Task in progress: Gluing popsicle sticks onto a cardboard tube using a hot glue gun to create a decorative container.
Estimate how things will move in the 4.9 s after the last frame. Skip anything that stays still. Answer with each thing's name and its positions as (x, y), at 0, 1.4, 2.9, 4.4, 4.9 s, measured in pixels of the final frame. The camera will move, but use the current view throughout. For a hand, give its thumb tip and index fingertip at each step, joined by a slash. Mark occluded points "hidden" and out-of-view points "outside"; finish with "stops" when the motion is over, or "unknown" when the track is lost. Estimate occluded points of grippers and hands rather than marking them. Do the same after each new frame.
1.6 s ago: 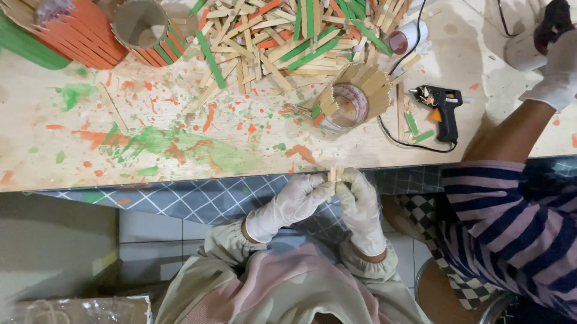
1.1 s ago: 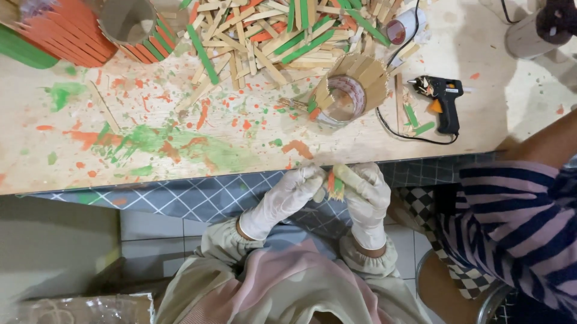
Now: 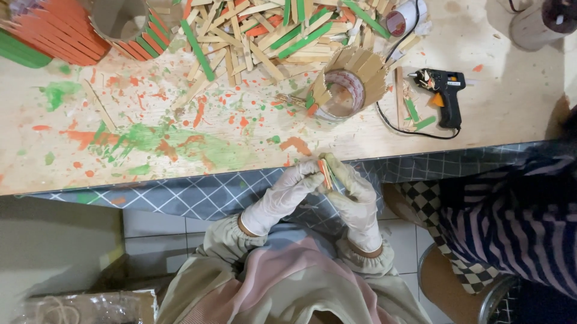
small bundle of cut popsicle sticks: (326, 175) (323, 173) (292, 102) stops
short popsicle stick piece: hidden hidden (285, 161) (356, 154) (353, 147)
left hand: (325, 173)/(326, 178) (325, 173)/(326, 180) (277, 161)/(298, 159) (345, 165)/(345, 167) (345, 152)/(346, 162)
right hand: (321, 195)/(329, 163) (324, 177)/(329, 166) (309, 138)/(301, 131) (364, 150)/(369, 152) (438, 111)/(488, 101)

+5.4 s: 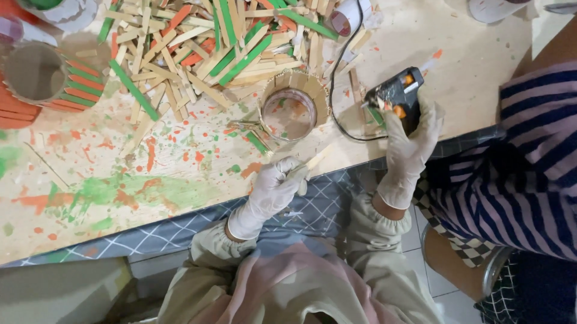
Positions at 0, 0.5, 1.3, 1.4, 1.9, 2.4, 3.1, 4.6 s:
black hot glue gun: (399, 95) (362, 123) (362, 124) (368, 120) (419, 87) stops
short popsicle stick piece: (314, 162) (311, 163) (309, 162) (310, 161) (310, 162) (314, 166) (325, 177) (286, 145)
left hand: (306, 169)/(306, 179) (307, 170)/(307, 181) (303, 168)/(305, 177) (303, 170)/(305, 179) (303, 170)/(306, 177) (311, 182)/(312, 188) (318, 198)/(327, 177) (263, 143)/(262, 119)
right hand: (387, 112)/(421, 92) (349, 139)/(384, 108) (349, 136)/(383, 110) (353, 132)/(393, 106) (404, 100)/(444, 86) (311, 175)/(312, 184) (336, 175)/(335, 181) (288, 149)/(289, 150)

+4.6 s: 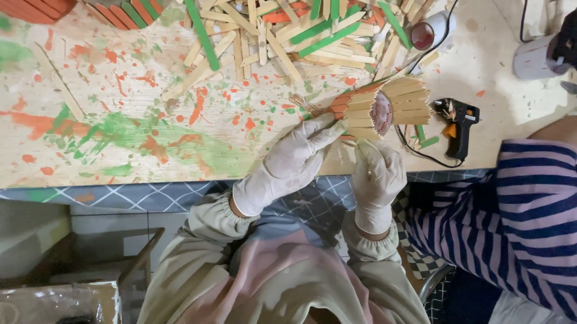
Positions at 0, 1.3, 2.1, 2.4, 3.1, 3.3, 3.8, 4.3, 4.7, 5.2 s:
black hot glue gun: (460, 119) (460, 119) (460, 119) (460, 119) (460, 119) (460, 119) (460, 119) (464, 111) (452, 155) (417, 173)
short green popsicle stick piece: hidden hidden hidden hidden (317, 127) (317, 124) (315, 136) (352, 176) (371, 168) (373, 170)
left hand: (351, 132)/(350, 107) (333, 148)/(342, 113) (329, 149)/(349, 118) (326, 151)/(344, 115) (309, 144)/(322, 121) (315, 125)/(317, 125) (305, 147)/(311, 131) (354, 182)/(352, 169) (360, 162)/(356, 159) (370, 176)/(371, 161)
right hand: (360, 144)/(361, 145) (361, 143)/(362, 145) (353, 135)/(363, 138) (352, 135)/(359, 142) (383, 174)/(412, 156) (407, 181)/(422, 167) (444, 159)/(478, 154) (438, 123)/(474, 128) (427, 162)/(462, 160) (402, 176)/(421, 180)

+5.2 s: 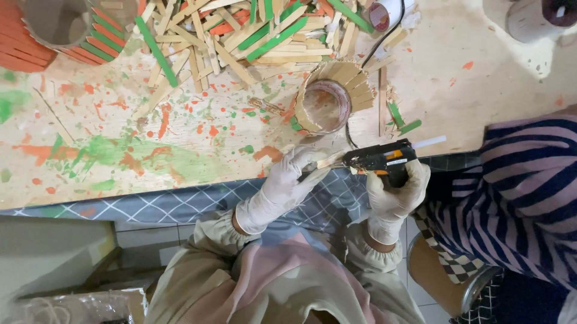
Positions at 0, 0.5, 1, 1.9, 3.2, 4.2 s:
black hot glue gun: (383, 159) (376, 160) (377, 160) (374, 159) (422, 115) (422, 115)
short green popsicle stick piece: (328, 161) (324, 164) (325, 163) (324, 165) (336, 187) (315, 135)
left hand: (330, 168)/(328, 153) (331, 169)/(328, 154) (329, 169)/(324, 155) (326, 172)/(323, 159) (331, 190)/(327, 165) (310, 139)/(290, 90)
right hand: (373, 165)/(395, 167) (369, 162)/(387, 167) (373, 163)/(387, 168) (375, 162)/(387, 168) (347, 195)/(354, 188) (320, 136)/(323, 135)

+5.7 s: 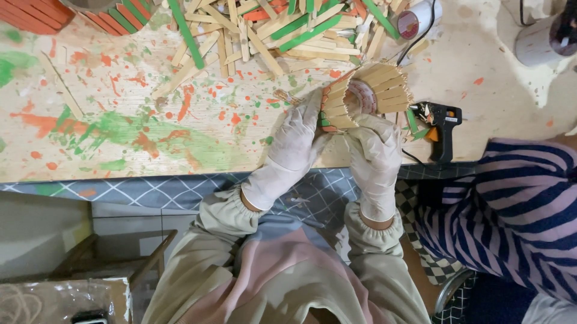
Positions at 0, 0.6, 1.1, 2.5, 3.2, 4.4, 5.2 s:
black hot glue gun: (441, 121) (441, 121) (441, 121) (432, 147) (378, 157) (440, 133) (442, 125)
small bundle of cut popsicle sticks: (287, 97) (287, 97) hidden (307, 138) (325, 161) (332, 159) (349, 189)
left hand: (327, 136)/(318, 88) (331, 134)/(320, 86) (301, 128)/(307, 82) (306, 153)/(311, 132) (325, 172)/(326, 148) (326, 175)/(328, 153) (334, 200)/(339, 182)
right hand: (347, 130)/(350, 132) (338, 133)/(350, 129) (349, 131)/(355, 122) (407, 151)/(448, 153) (364, 160)/(399, 156) (417, 142)/(459, 141) (362, 191)/(357, 174)

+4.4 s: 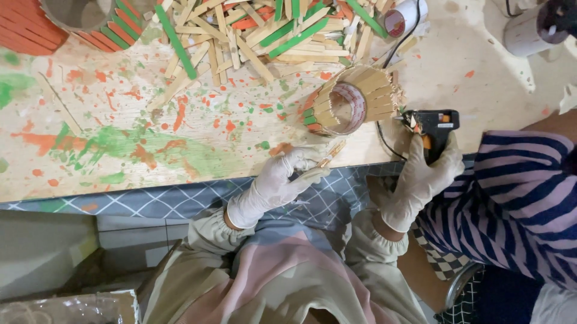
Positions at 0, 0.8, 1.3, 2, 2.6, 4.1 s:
small bundle of cut popsicle sticks: (328, 157) (346, 187) (345, 189) (344, 186) (289, 160) hidden
short orange popsicle stick piece: hidden hidden hidden hidden (345, 153) (330, 132)
left hand: (322, 173)/(322, 152) (332, 199)/(336, 180) (331, 199)/(335, 182) (329, 194)/(333, 180) (306, 158)/(310, 140) (318, 142)/(306, 98)
right hand: (413, 137)/(453, 133) (359, 187)/(353, 171) (365, 193)/(361, 179) (364, 188)/(364, 176) (343, 156)/(355, 150) (332, 137)/(343, 128)

